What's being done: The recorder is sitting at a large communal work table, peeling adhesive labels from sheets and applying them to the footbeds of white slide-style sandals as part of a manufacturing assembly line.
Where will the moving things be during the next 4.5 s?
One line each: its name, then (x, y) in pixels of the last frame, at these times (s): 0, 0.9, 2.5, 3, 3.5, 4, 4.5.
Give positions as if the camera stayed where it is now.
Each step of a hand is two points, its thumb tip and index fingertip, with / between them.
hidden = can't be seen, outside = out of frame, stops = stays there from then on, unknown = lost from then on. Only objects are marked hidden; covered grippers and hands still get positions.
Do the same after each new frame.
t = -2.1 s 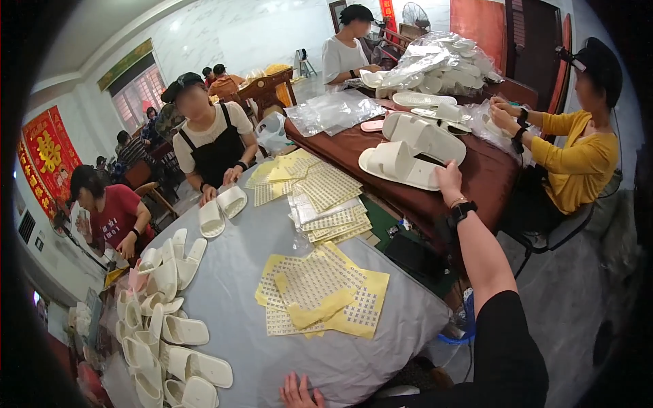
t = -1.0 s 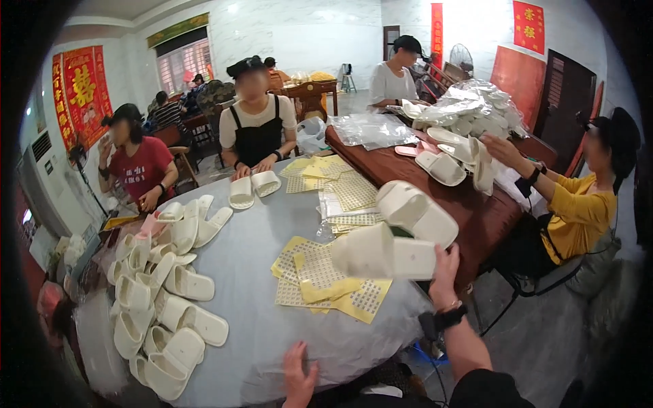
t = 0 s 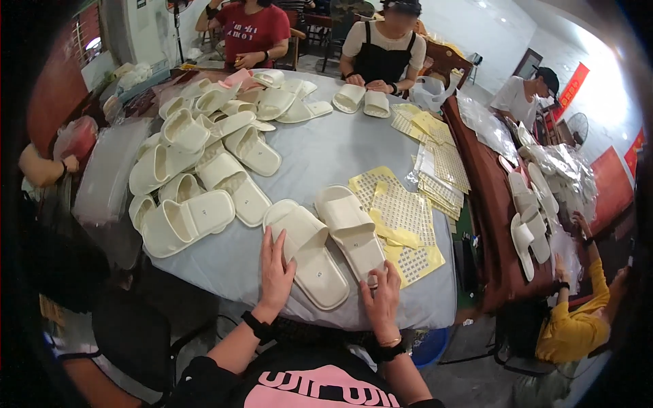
left hand: (292, 262)/(282, 231) (305, 254)/(296, 223) stops
right hand: (363, 283)/(373, 272) (352, 261)/(350, 255) (325, 277)/(319, 275) stops

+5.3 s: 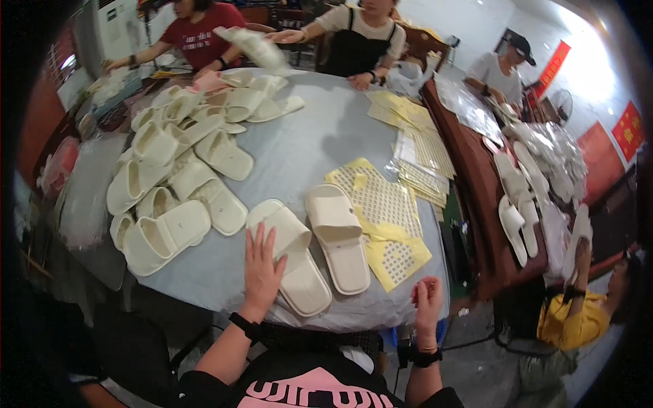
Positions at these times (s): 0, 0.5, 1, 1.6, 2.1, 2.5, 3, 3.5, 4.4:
right hand: (418, 284)/(419, 284) (451, 314)/(449, 317) (462, 312)/(460, 316) (447, 286)/(448, 286) (416, 238)/(418, 234) stops

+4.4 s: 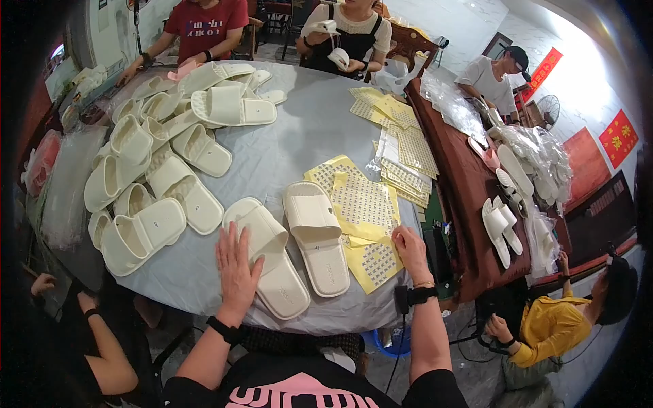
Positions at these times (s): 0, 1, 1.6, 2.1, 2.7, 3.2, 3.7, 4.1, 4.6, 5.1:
cream slide sandal: (267, 256) (267, 256) (267, 256) (267, 256) (267, 256) (272, 250) (242, 235) (157, 81) (153, 137) (153, 137)
cream slide sandal: (316, 238) (316, 238) (316, 238) (316, 238) (316, 238) (321, 235) (283, 220) (177, 80) (158, 98) (158, 98)
left hand: (260, 262)/(249, 231) (306, 300)/(313, 278) (274, 286)/(277, 272) (278, 286)/(279, 270) (280, 284)/(281, 270) (312, 254)/(305, 232) (283, 232)/(265, 216) (169, 121)/(165, 107) (295, 298)/(298, 279) (293, 301)/(296, 281)
right hand: (396, 239)/(397, 234) (400, 234)/(402, 233) (294, 287)/(299, 282) (291, 278)/(295, 273) (294, 273)/(294, 265) (374, 273)/(378, 264) (372, 273)/(375, 266) (366, 273)/(368, 269) (380, 270)/(381, 262) (499, 245)/(500, 241)

